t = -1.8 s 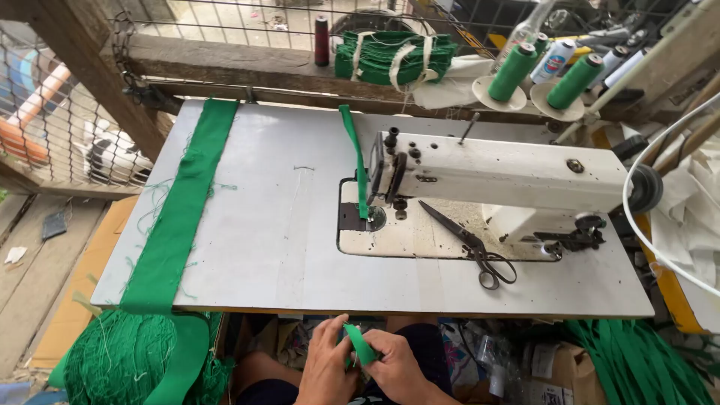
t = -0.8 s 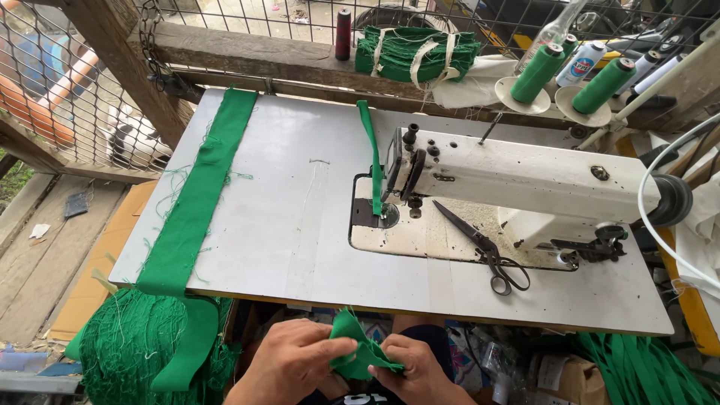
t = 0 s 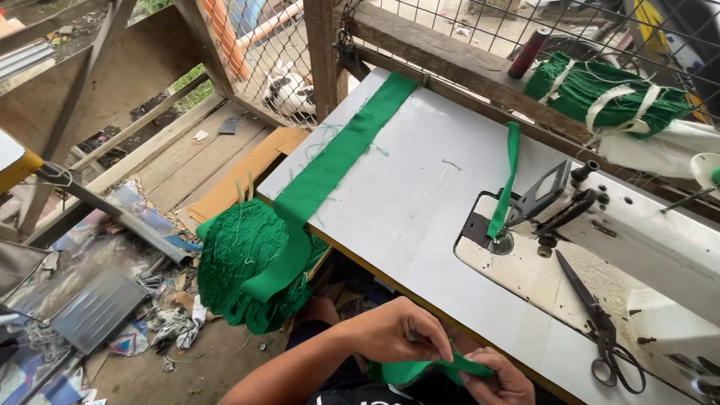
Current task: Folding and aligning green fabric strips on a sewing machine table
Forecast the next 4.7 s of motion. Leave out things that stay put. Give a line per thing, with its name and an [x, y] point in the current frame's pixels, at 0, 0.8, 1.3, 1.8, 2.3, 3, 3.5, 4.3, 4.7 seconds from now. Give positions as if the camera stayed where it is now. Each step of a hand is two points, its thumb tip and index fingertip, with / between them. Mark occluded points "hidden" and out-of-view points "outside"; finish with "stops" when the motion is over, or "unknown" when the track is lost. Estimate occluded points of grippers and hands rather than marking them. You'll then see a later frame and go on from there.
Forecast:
green fabric strip: [433, 367] [466, 356] [480, 365] [466, 387] [455, 376] [450, 362] [468, 348] [501, 335] [501, 334]
left hand: [443, 357]/[452, 360] [475, 360]/[482, 345] [471, 376]/[486, 356] [475, 383]/[484, 366] [472, 361]/[483, 345] [480, 341]/[492, 323] [486, 328]/[488, 316] [508, 298]/[511, 296] [515, 294]/[519, 297]
right hand: [459, 373]/[466, 361] [481, 353]/[489, 349] [484, 376]/[492, 356] [494, 389]/[495, 364] [489, 360]/[499, 344] [501, 324]/[516, 322] [496, 320]/[498, 314] [520, 302]/[524, 307] [531, 294]/[526, 300]

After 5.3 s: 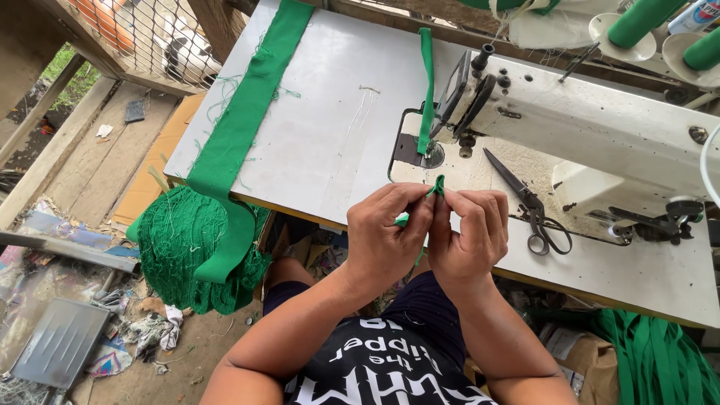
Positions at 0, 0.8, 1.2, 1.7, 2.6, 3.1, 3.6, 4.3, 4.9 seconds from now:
green fabric strip: [423, 225] [416, 237] [413, 231] [388, 243] [406, 264] [387, 227] [392, 236] [407, 241] [411, 237]
left hand: [430, 194]/[436, 190] [424, 195]/[429, 193] [400, 212]/[423, 194] unknown
right hand: [449, 187]/[444, 194] [435, 190]/[435, 195] [425, 194]/[426, 195] [433, 210]/[431, 206] [427, 240]/[424, 233] [388, 227]/[411, 221] [400, 250]/[398, 245] [417, 211]/[414, 217] [413, 193]/[426, 194]

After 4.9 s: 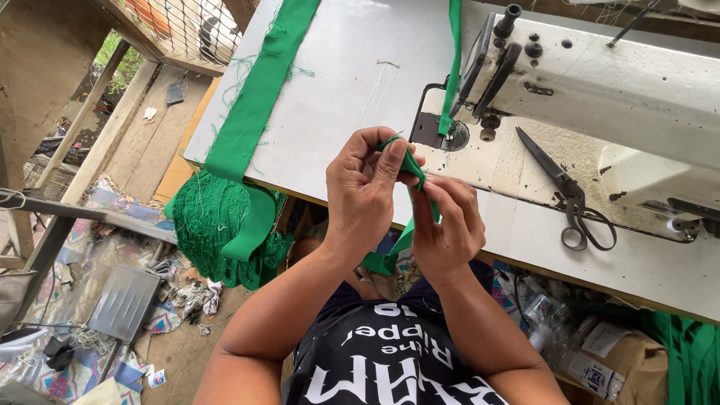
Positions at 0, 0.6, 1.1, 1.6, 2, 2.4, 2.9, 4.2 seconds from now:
green fabric strip: [407, 231] [411, 227] [413, 229] [411, 229] [413, 230] [418, 222] [431, 212] [436, 210]
left hand: [399, 143]/[405, 145] [400, 143]/[404, 146] [408, 144]/[413, 148] [404, 145]/[407, 147] [406, 164]/[406, 159] [421, 154]/[423, 140] [455, 157]/[450, 145] [446, 147]/[444, 133]
right hand: [414, 182]/[426, 184] [410, 196]/[410, 189] [422, 191]/[424, 193] [407, 199]/[415, 195] [405, 211]/[414, 195] [414, 206]/[422, 197] [442, 195]/[436, 186] [448, 173]/[440, 166]

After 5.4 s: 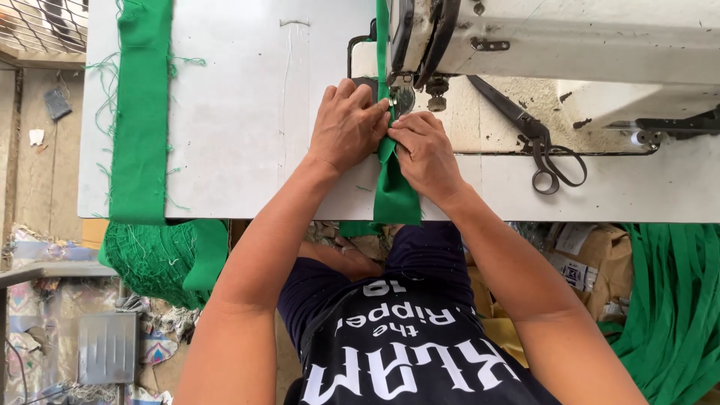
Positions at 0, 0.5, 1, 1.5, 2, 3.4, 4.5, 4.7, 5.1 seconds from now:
green fabric strip: [395, 191] [393, 192] [391, 193] [385, 202] [386, 227] [388, 249] stops
left hand: [388, 112]/[387, 104] [388, 116]/[386, 103] [386, 118]/[387, 104] [384, 138]/[384, 122] [381, 288]/[377, 288] [393, 321]/[388, 300] [379, 318]/[375, 322] [381, 320]/[373, 322] [379, 328]/[380, 326]
right hand: [394, 138]/[386, 133] [393, 140]/[386, 133] [405, 167]/[400, 152] [371, 249]/[375, 237] [375, 309]/[373, 305] [392, 310]/[408, 321] [392, 317]/[401, 334] [393, 318]/[400, 334] [386, 322]/[393, 330]

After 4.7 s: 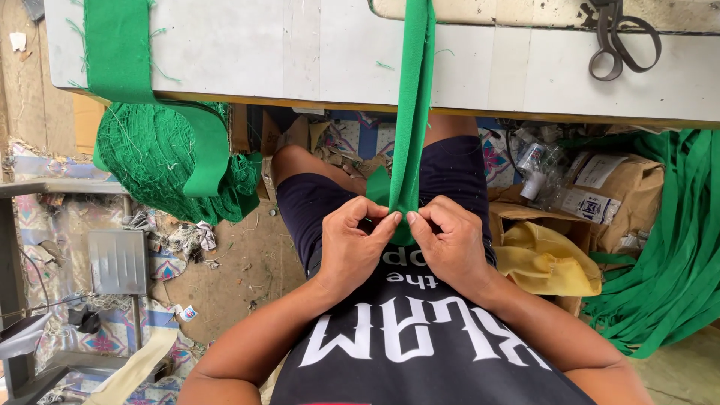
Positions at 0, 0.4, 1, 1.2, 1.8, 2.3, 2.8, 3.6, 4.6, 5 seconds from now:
green fabric strip: [409, 129] [409, 124] [406, 127] [404, 129] [396, 129] [413, 113] [412, 135] [415, 135] [418, 147] [427, 152]
left hand: [397, 213]/[387, 215] [395, 218]/[396, 215] [398, 218]/[399, 215] [396, 218]/[397, 214] [384, 222]/[387, 214] [397, 218]/[401, 207] [411, 91]/[402, 104] [414, 93]/[407, 107] [415, 137]/[419, 134] [419, 142]/[425, 139]
right hand: [410, 209]/[416, 228] [403, 213]/[409, 224] [402, 218]/[404, 227] [402, 218]/[401, 227] [404, 213]/[393, 214] [409, 198]/[402, 204] [407, 203]/[402, 200] [413, 196]/[413, 192] [417, 206]/[420, 205] [429, 197]/[428, 202]

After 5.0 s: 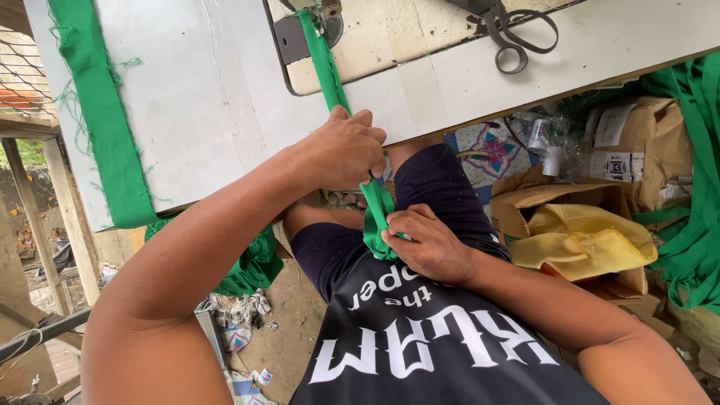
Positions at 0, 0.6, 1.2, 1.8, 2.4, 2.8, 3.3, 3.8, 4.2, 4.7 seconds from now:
green fabric strip: [374, 191] [374, 197] [364, 196] [351, 155] [349, 153] [351, 152] [350, 152] [345, 159] stops
left hand: [368, 183]/[374, 178] [375, 176]/[376, 180] [373, 161]/[376, 161] [329, 91]/[329, 100] [332, 79]/[326, 95] [324, 86]/[330, 100] [322, 93]/[340, 109] [332, 98]/[333, 107] [337, 107]/[337, 90] [340, 104]/[328, 73]
right hand: [381, 232]/[385, 235] [385, 240]/[388, 241] [374, 234]/[377, 234] [370, 237]/[372, 239] [363, 237]/[371, 242] [365, 240]/[375, 246] [365, 249]/[376, 249] [356, 248]/[364, 249] [366, 238]/[371, 246] [372, 242]/[372, 245]

